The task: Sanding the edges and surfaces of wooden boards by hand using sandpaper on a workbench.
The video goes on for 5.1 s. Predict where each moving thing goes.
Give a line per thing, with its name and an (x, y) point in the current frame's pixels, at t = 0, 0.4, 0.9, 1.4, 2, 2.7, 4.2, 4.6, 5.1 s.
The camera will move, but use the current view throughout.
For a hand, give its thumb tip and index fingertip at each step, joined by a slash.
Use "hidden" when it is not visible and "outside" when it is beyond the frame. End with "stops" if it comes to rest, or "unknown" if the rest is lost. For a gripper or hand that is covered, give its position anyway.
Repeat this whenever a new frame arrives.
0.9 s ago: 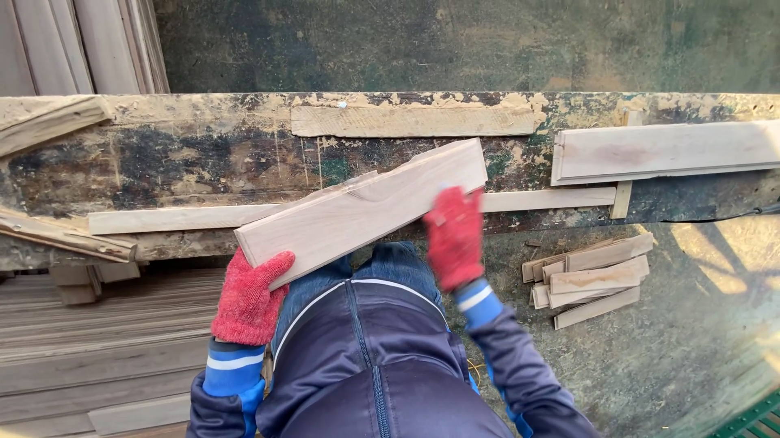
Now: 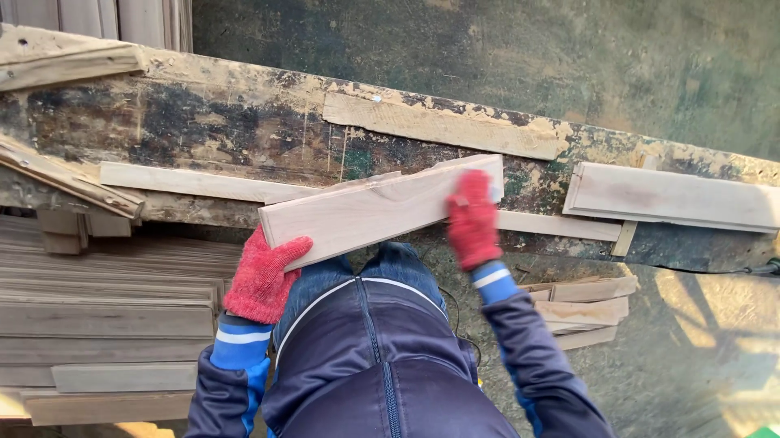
small stack of pale wooden boards: (383, 209) (376, 209) (383, 196) (414, 83) (319, 188) (334, 199) (406, 207) (391, 206) (433, 219)
gray piece of sandpaper: (490, 189) (497, 168) (541, 211) (609, 216) (428, 190) (418, 192) (416, 229) (462, 211) (519, 188)
left hand: (313, 243)/(291, 218) (295, 241)/(273, 220) (404, 225)/(398, 159) (418, 140)/(396, 118) (340, 193)/(340, 222) (215, 196)/(195, 201) (318, 188)/(306, 190) (293, 194)/(284, 196) (357, 255)/(340, 213)
right hand: (450, 201)/(460, 175) (477, 186)/(488, 166) (546, 219)/(551, 202) (628, 225)/(642, 211) (396, 228)/(395, 196) (403, 231)/(397, 209) (400, 259)/(404, 233) (500, 230)/(512, 210) (484, 208)/(504, 185)

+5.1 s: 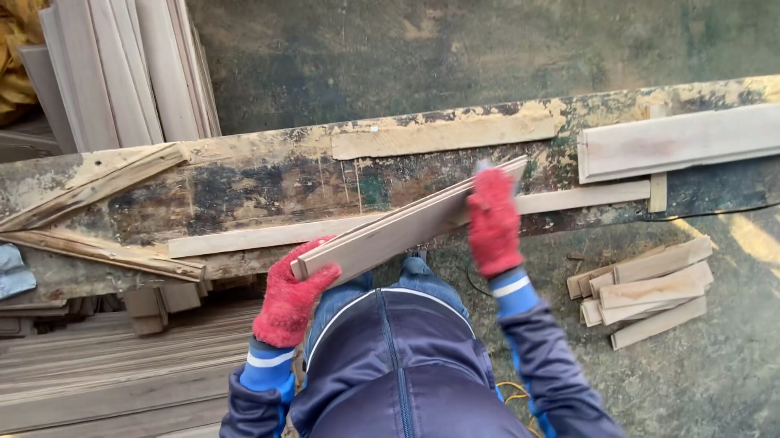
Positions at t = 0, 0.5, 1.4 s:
small stack of pale wooden boards: (412, 221) (399, 212) (343, 202)
gray piece of sandpaper: (487, 173) (408, 190) (533, 167)
left hand: (347, 269)/(327, 236) (339, 262)/(320, 231) (270, 313)/(261, 294)
right hand: (462, 201)/(473, 174) (393, 228)/(391, 195) (529, 183)/(529, 165)

